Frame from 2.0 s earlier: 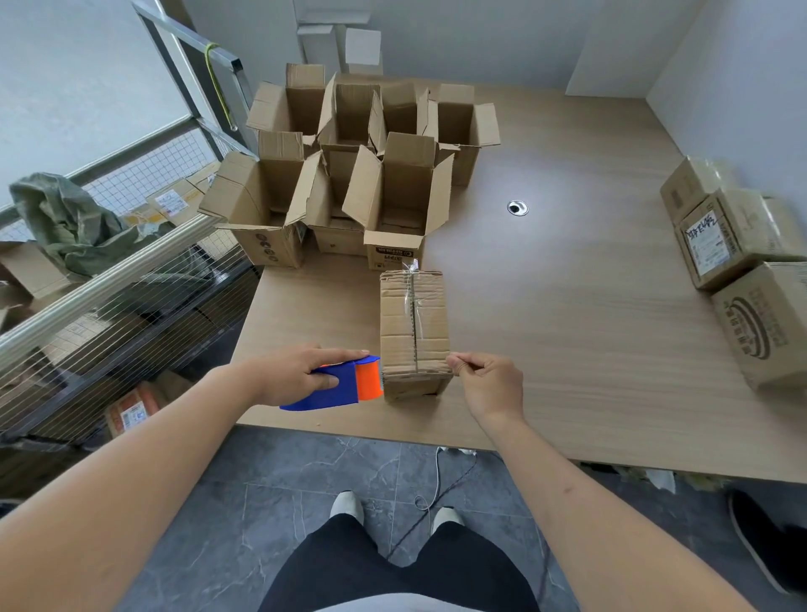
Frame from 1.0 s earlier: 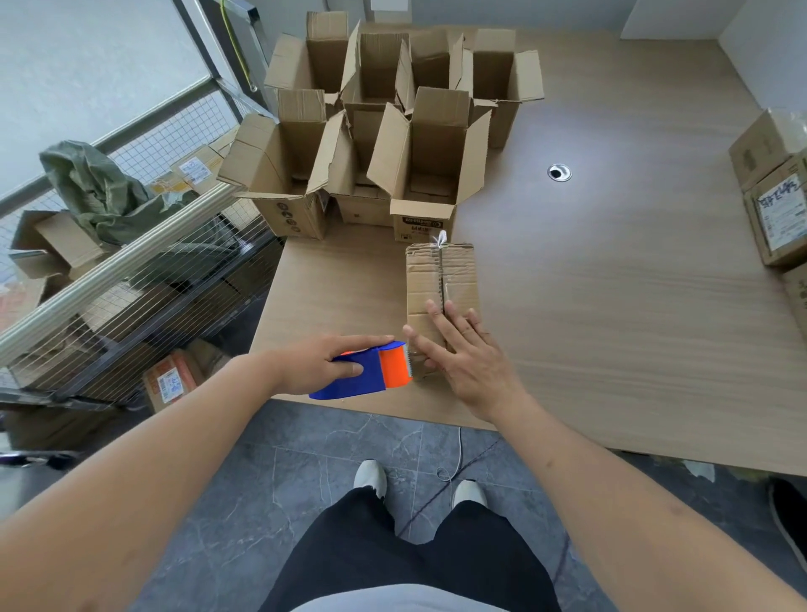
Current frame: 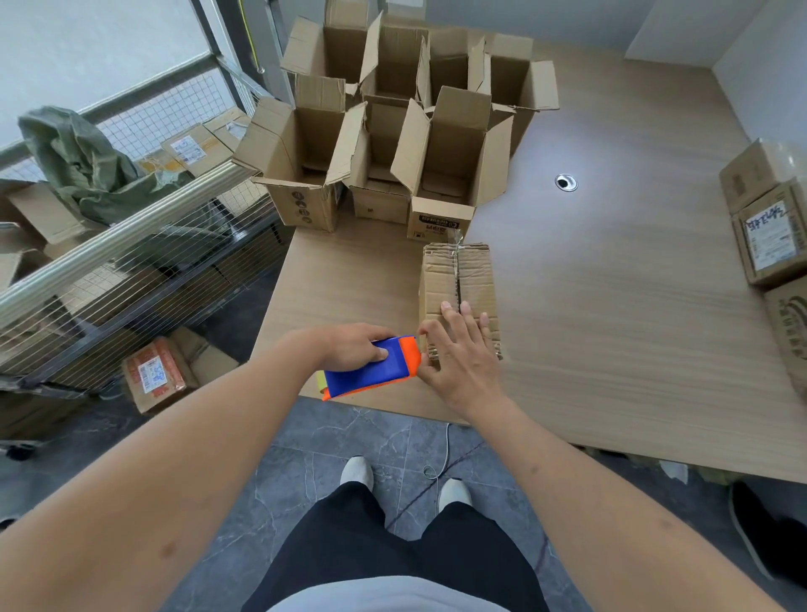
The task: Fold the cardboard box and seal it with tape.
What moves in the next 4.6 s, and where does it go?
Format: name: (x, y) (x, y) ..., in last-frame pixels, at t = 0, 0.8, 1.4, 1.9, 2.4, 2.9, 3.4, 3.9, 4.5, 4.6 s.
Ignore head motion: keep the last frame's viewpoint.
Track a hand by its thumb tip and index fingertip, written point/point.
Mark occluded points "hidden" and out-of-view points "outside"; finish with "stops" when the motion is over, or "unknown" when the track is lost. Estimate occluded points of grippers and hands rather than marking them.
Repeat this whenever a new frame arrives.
blue and orange tape dispenser: (371, 367) (359, 350) (327, 331) (332, 320) (333, 321) (356, 323) (386, 338) (372, 330) (388, 332) (387, 331)
small creased cardboard box: (459, 307) (448, 308) (459, 329) (455, 306) (459, 301) (447, 289) stops
left hand: (383, 350)/(396, 342) (357, 350)/(379, 305) (315, 344)/(348, 295) (319, 333)/(358, 289) (322, 333)/(360, 292) (342, 336)/(380, 291) (369, 348)/(408, 301) (362, 327)/(395, 293) (380, 324)/(411, 298) (379, 323)/(409, 299)
right hand: (424, 358)/(428, 335) (440, 360)/(434, 311) (404, 319)/(441, 294) (393, 361)/(418, 288) (417, 329)/(423, 294) (432, 341)/(426, 302) (427, 321)/(420, 317) (496, 317)/(496, 315) stops

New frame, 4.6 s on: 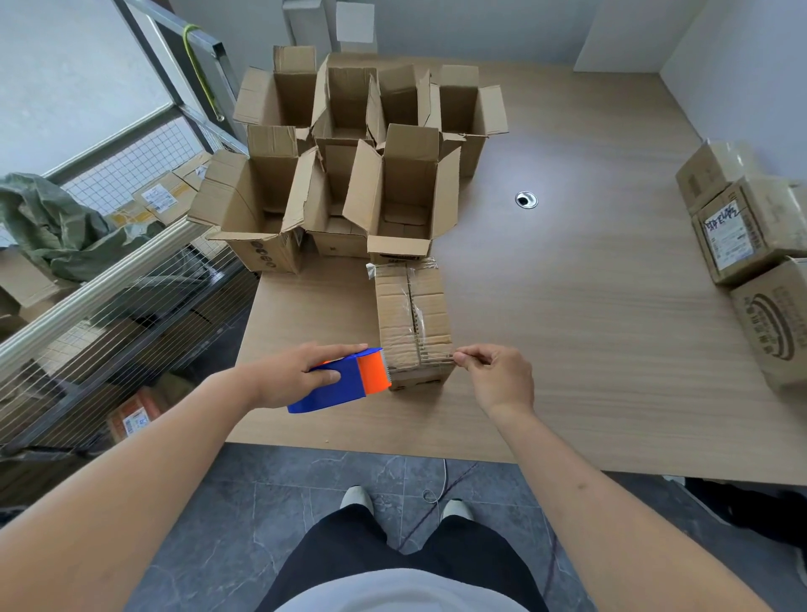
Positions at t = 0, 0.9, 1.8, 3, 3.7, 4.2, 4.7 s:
blue and orange tape dispenser: (343, 381) (347, 385) (326, 391) (336, 369) (319, 380) stops
left hand: (338, 371)/(366, 344) (336, 381)/(363, 349) (316, 383)/(340, 354) (340, 384)/(339, 344) (389, 374)/(388, 368) (410, 376)/(411, 353) (412, 377)/(415, 357)
right hand: (455, 354)/(457, 352) (407, 363)/(397, 329) (404, 367)/(392, 331) (382, 356)/(389, 335) (416, 386)/(402, 328) (454, 372)/(457, 352) (432, 392)/(455, 344)

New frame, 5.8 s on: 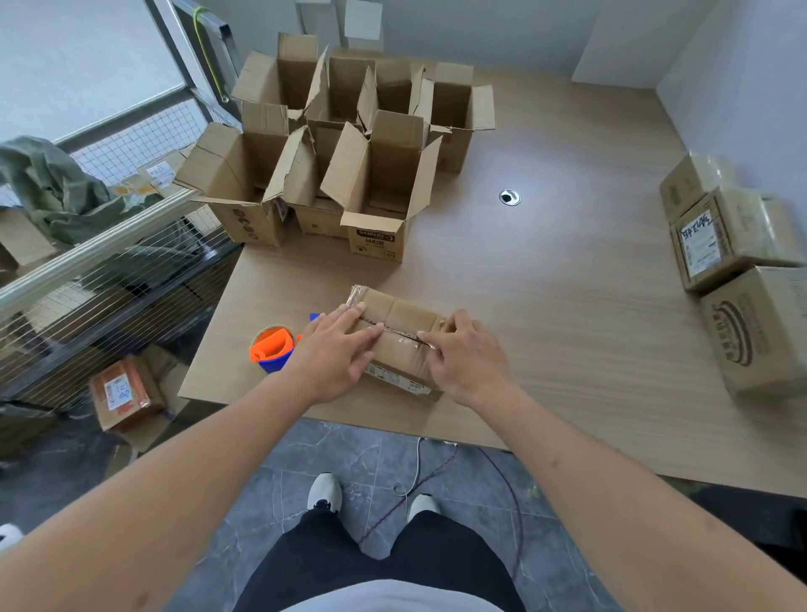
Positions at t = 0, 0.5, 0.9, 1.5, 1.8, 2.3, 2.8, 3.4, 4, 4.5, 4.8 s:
small creased cardboard box: (397, 338) (385, 332) (389, 325) (388, 320) (385, 322) (379, 322) (377, 322) (376, 322) (375, 320) (372, 322) (366, 320)
left hand: (372, 349)/(382, 319) (364, 385)/(354, 346) (367, 383)/(355, 348) (357, 380)/(359, 354) (365, 380)/(367, 366) (343, 370)/(355, 358) (333, 368)/(354, 356) (331, 364)/(341, 350) (304, 324)/(318, 304) (301, 320)/(315, 293) (301, 303)/(315, 268)
right hand: (431, 344)/(419, 329) (424, 354)/(406, 301) (421, 334)/(403, 305) (391, 370)/(385, 364) (381, 381)/(389, 360) (376, 377)/(388, 361) (362, 373)/(387, 356) (343, 373)/(372, 343) (327, 357)/(368, 320) (331, 336)/(379, 295) (328, 329)/(381, 285)

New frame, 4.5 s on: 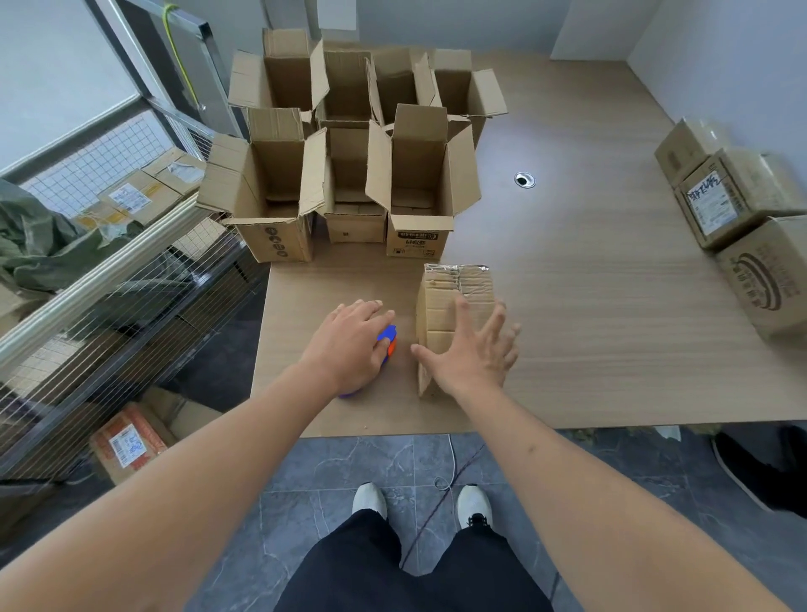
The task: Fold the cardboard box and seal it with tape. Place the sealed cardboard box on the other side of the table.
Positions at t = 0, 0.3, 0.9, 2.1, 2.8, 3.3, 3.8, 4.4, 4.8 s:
small creased cardboard box: (455, 326) (458, 324) (585, 220) outside (707, 153) (653, 151) stops
left hand: (386, 336)/(390, 305) (394, 318)/(395, 279) (548, 175)/(539, 109) outside (718, 107)/(699, 97) (656, 128)/(640, 119) (656, 129)/(642, 122) (661, 121)/(641, 110) (580, 158)/(557, 143)
right hand: (414, 348)/(456, 297) (423, 341)/(465, 287) (589, 217)/(638, 141) outside (742, 119)/(758, 96) (667, 130)/(684, 109) (676, 124)/(689, 107) (690, 107)/(671, 99) (615, 148)/(591, 141)

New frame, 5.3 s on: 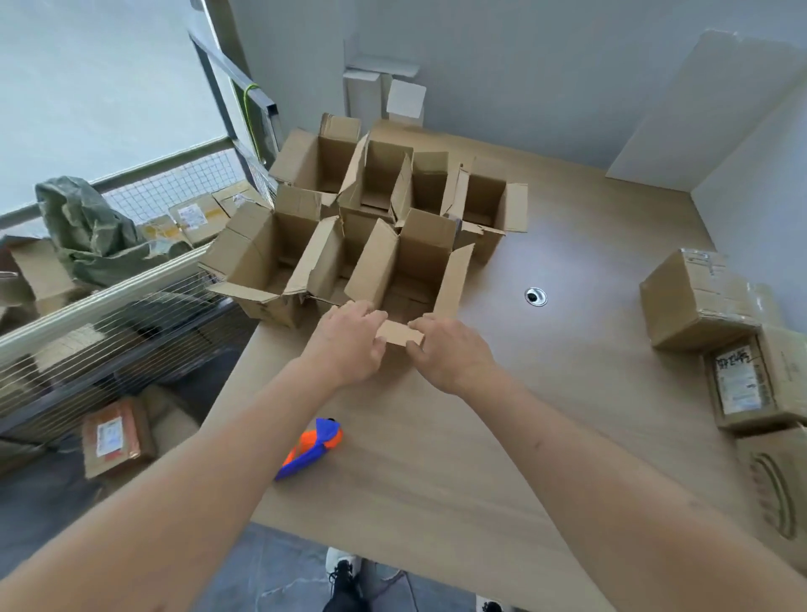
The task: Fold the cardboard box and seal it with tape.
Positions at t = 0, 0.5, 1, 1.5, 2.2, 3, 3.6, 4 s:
blue and orange tape dispenser: (303, 448) (303, 448) (303, 448) (303, 448) (303, 448) (298, 447) (294, 433) (296, 393)
cardboard box with black oval logo: (411, 284) (418, 286) (416, 351) (424, 431) (427, 445) (412, 435) (391, 433) (349, 441)
left hand: (381, 335)/(381, 313) (338, 351)/(342, 329) (332, 384)/(332, 366) (388, 407)/(383, 377) (421, 472)/(383, 383) (311, 472)/(318, 421) (292, 456)/(295, 403) (288, 416)/(297, 356)
right hand: (408, 338)/(410, 327) (390, 357)/(392, 324) (442, 426)/(417, 417) (488, 480)/(476, 474) (465, 457)/(464, 463) (463, 464)/(452, 443) (439, 463)/(426, 438) (391, 460)/(383, 443)

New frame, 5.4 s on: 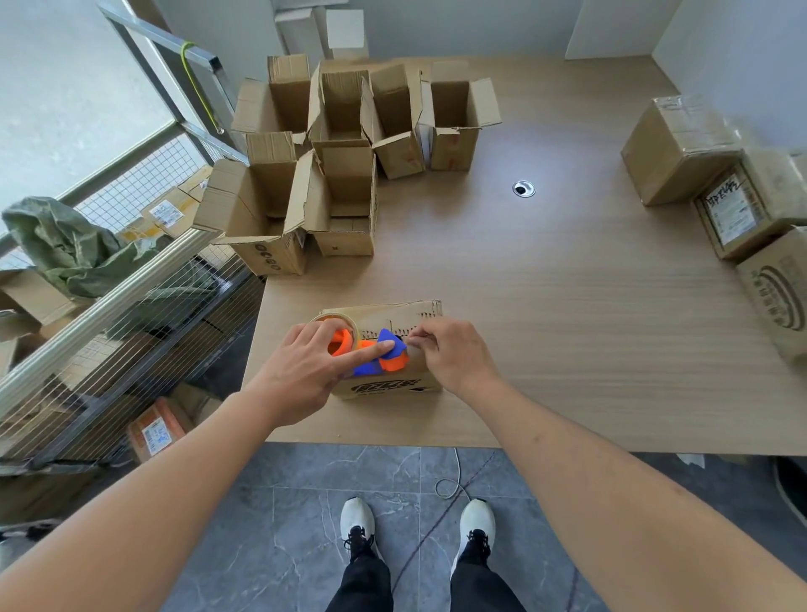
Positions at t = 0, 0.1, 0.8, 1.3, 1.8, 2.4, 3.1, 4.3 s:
blue and orange tape dispenser: (363, 352) (363, 352) (358, 349) (360, 346) (356, 345) (308, 338) (266, 350) (292, 372)
cardboard box with black oval logo: (385, 350) (385, 350) (385, 350) (385, 350) (381, 349) (368, 346) (369, 345) (405, 339)
left hand: (342, 367)/(382, 337) (342, 367)/(379, 336) (342, 356)/(376, 326) (341, 361)/(378, 331) (344, 354)/(380, 326) (311, 334)/(350, 317) (270, 345)/(298, 330) (293, 379)/(320, 344)
right hand: (416, 336)/(412, 342) (417, 337)/(413, 343) (478, 341)/(475, 345) (452, 343)/(446, 347) (441, 327)/(442, 307) (434, 326)/(435, 297) (434, 341)/(437, 303) (360, 359)/(403, 301)

